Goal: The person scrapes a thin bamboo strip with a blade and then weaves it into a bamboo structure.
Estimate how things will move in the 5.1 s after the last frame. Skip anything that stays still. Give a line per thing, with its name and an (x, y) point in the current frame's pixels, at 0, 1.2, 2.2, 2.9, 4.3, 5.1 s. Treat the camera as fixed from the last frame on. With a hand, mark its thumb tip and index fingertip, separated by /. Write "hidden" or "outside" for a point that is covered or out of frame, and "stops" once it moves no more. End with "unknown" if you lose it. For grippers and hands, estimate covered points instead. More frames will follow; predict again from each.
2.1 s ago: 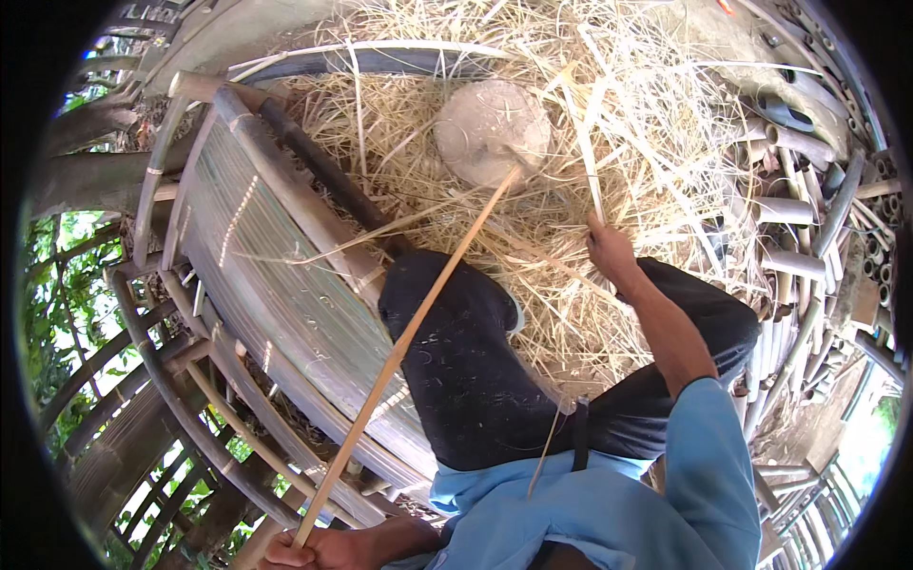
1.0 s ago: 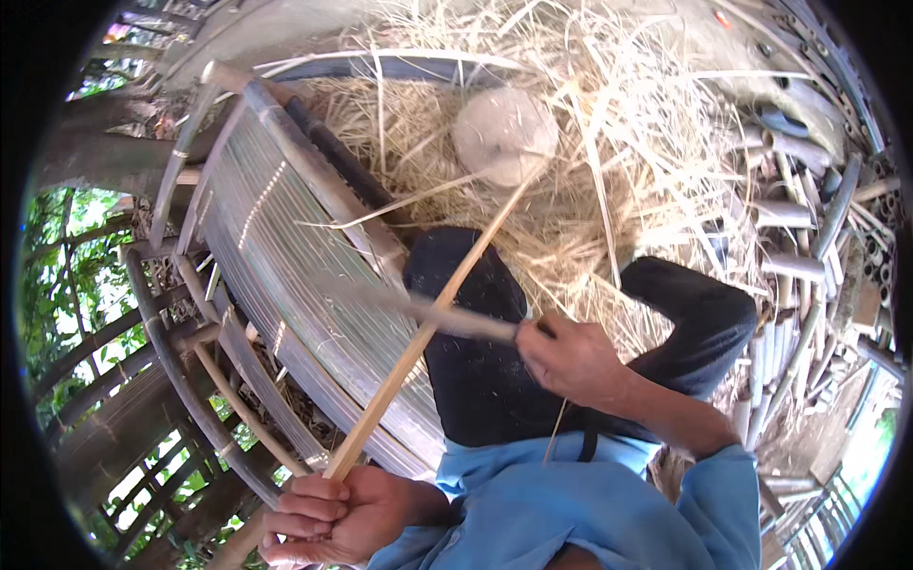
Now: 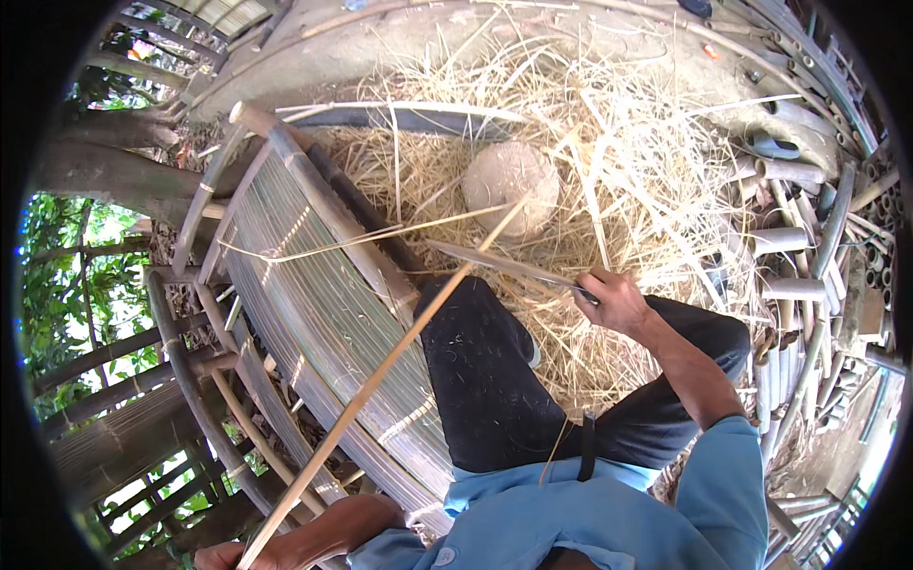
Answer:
long thin bamboo strip: (374, 380) (347, 99) (417, 4) (232, 166) (552, 286) (526, 319)
large knife with black handle: (521, 269) (626, 234) (658, 211) (652, 156) (719, 22) (639, 80)
left hand: outside (474, 120)/(460, 93) (476, 142)/(472, 117) (248, 259)/(278, 205) (462, 483)/(466, 466) (478, 477)/(484, 454)
right hand: (578, 292)/(584, 286) (618, 290)/(629, 287) (644, 296)/(649, 288) (645, 239)/(660, 262) (728, 70)/(725, 114) (673, 138)/(676, 162)

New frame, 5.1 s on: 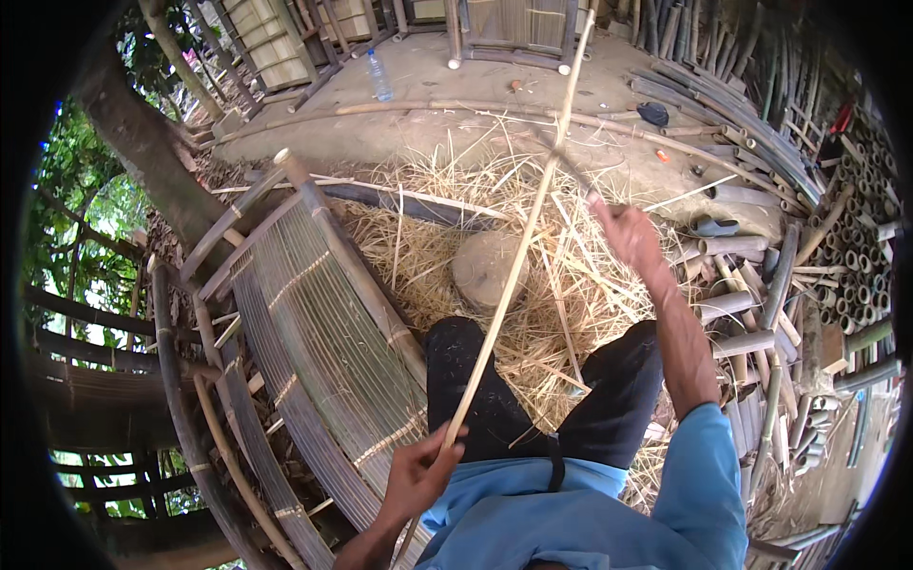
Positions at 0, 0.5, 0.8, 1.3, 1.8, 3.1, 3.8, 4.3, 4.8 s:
long thin bamboo strip: (499, 313) (465, 313) (463, 309) (486, 336) (457, 327) (462, 332) (465, 336) (477, 345) (460, 344)
large knife with black handle: (573, 174) (457, 351) (459, 317) (575, 194) (472, 297) (494, 285) (465, 367) (517, 280) (572, 203)
left hand: (459, 448)/(464, 431) (465, 386)/(467, 361) (461, 403)/(464, 382) (452, 459)/(451, 431) (456, 400)/(461, 385) (463, 374)/(466, 359) (459, 405)/(464, 395) (446, 462)/(448, 457) (430, 455)/(431, 445)
right hand: (591, 204)/(601, 227) (487, 370)/(517, 356) (500, 341)/(532, 333) (593, 220)/(596, 223) (498, 348)/(523, 339) (510, 325)/(527, 330) (493, 365)/(516, 352) (538, 286)/(564, 287) (590, 231)/(594, 245)

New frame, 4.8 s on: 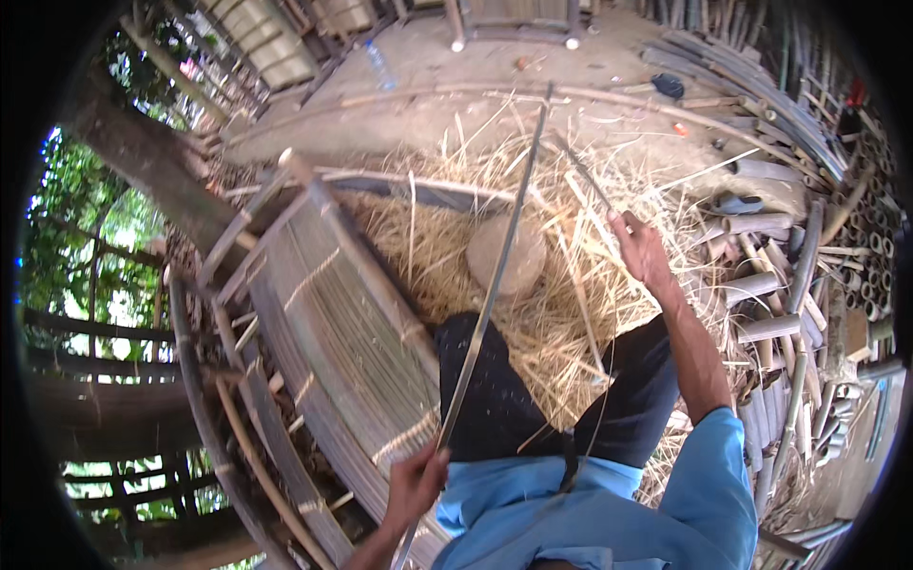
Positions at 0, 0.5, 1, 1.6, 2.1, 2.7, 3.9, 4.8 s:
long thin bamboo strip: (476, 339) (483, 330) (494, 325) (492, 351) (482, 325) (487, 330) (489, 334) (548, 371)
large knife with black handle: (592, 182) (503, 275) (527, 255) (648, 146) (489, 301) (497, 345) (482, 370) (645, 148)
left hand: (446, 454)/(449, 443) (481, 401)/(486, 382) (470, 437)/(474, 422) (437, 509)/(448, 503) (475, 413)/(479, 391) (472, 437)/(477, 420) (476, 393)/(491, 389) (453, 515)/(458, 511)
right hand: (612, 214)/(618, 226) (530, 309)/(551, 317) (543, 300)/(558, 301) (650, 180)/(660, 184) (513, 332)/(540, 321) (518, 344)/(541, 324) (508, 387)/(535, 362) (661, 190)/(666, 180)

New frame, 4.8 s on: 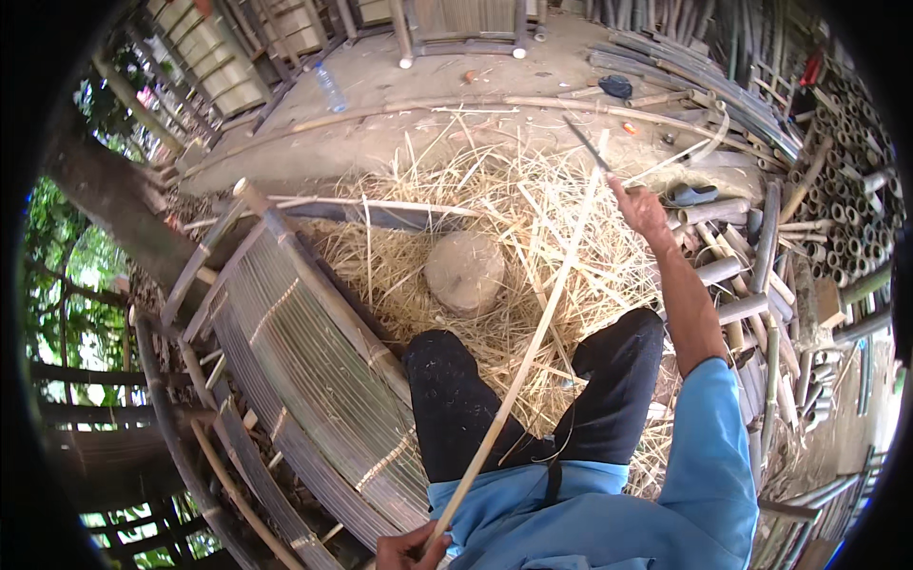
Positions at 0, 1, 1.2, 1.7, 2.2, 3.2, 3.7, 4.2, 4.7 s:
long thin bamboo strip: (516, 382) (336, 361) (376, 355) (312, 453) (334, 487) (394, 471) (397, 430) (393, 366) (397, 349)
large knife with black handle: (595, 154) (552, 244) (544, 256) (429, 364) (511, 364) (395, 431) (438, 351) (427, 344) (420, 330)
left hand: (442, 534)/(446, 529) (460, 418)/(437, 424) (280, 427)/(283, 385) unknown
right hand: (613, 194)/(617, 183) (525, 235)/(522, 241) (514, 246)/(513, 268) (474, 404)/(470, 387) (532, 395)/(525, 359) (474, 469)/(482, 440) (478, 388)/(495, 373) (461, 367)/(475, 353) (458, 357)/(468, 343)

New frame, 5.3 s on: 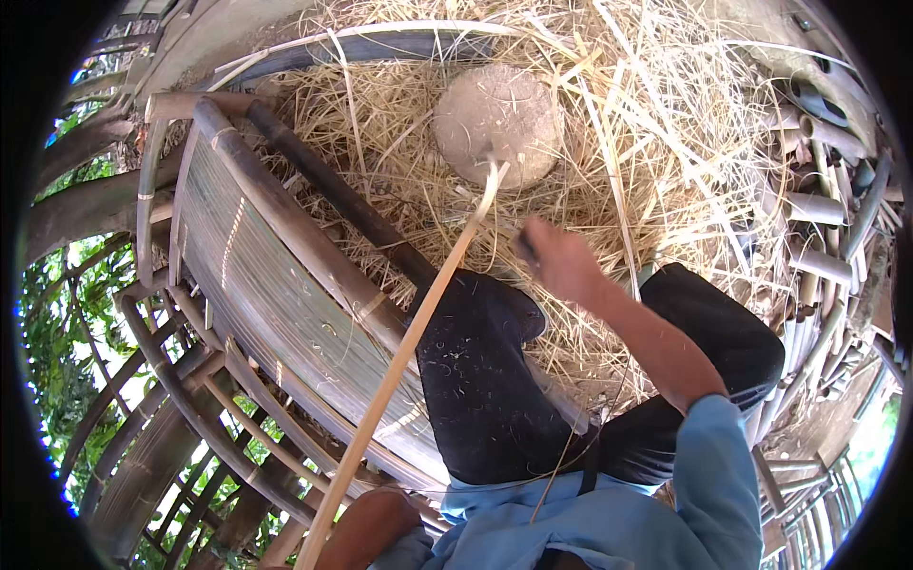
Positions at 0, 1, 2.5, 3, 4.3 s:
long thin bamboo strip: (394, 370) (391, 340) (352, 332) (345, 334) (359, 337)
large knife with black handle: (492, 225) (525, 188) (497, 204) (510, 216) (529, 180)
right hand: (511, 267)/(526, 248) (544, 216)/(557, 202) (525, 221)/(530, 207) (531, 222)/(551, 212) (551, 221)/(567, 213)

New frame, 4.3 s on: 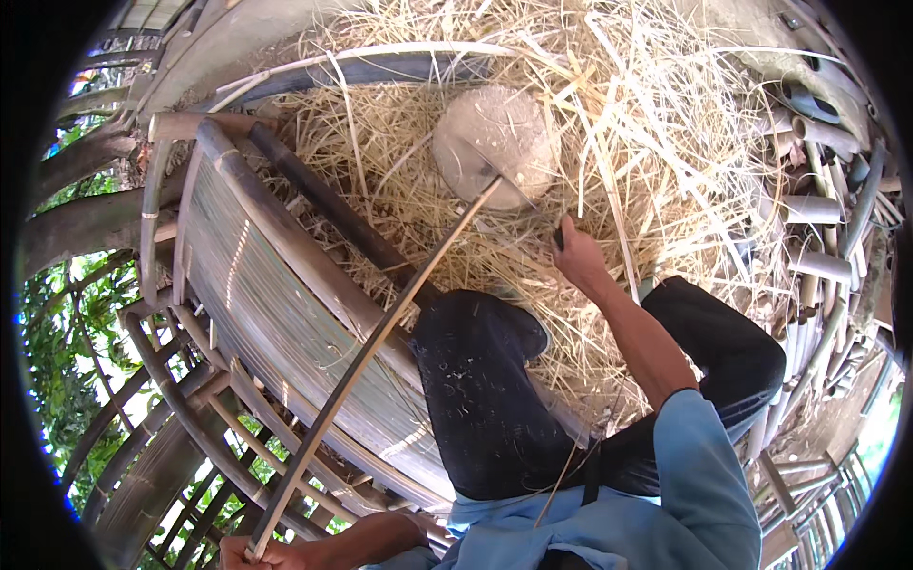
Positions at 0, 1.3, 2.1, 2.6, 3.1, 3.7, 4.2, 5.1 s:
long thin bamboo strip: (362, 359) (338, 375) (301, 531) (346, 477) (351, 459) (350, 453) (340, 450) (391, 480)
large knife with black handle: (525, 197) (538, 199) (538, 175) (532, 173) (578, 153) (570, 166) (560, 171) (336, 315)
left hand: outside outside (281, 521)/(276, 514) (358, 467)/(344, 474) (375, 472)/(372, 469) (350, 447)/(347, 442) (340, 444)/(351, 444) (362, 459)/(346, 459)
right hand: (548, 236)/(564, 228) (556, 228)/(566, 213) (572, 232)/(591, 234) (578, 254)/(601, 256) (600, 220)/(616, 222) (591, 226)/(604, 228) (582, 224)/(597, 233) (413, 341)/(420, 322)

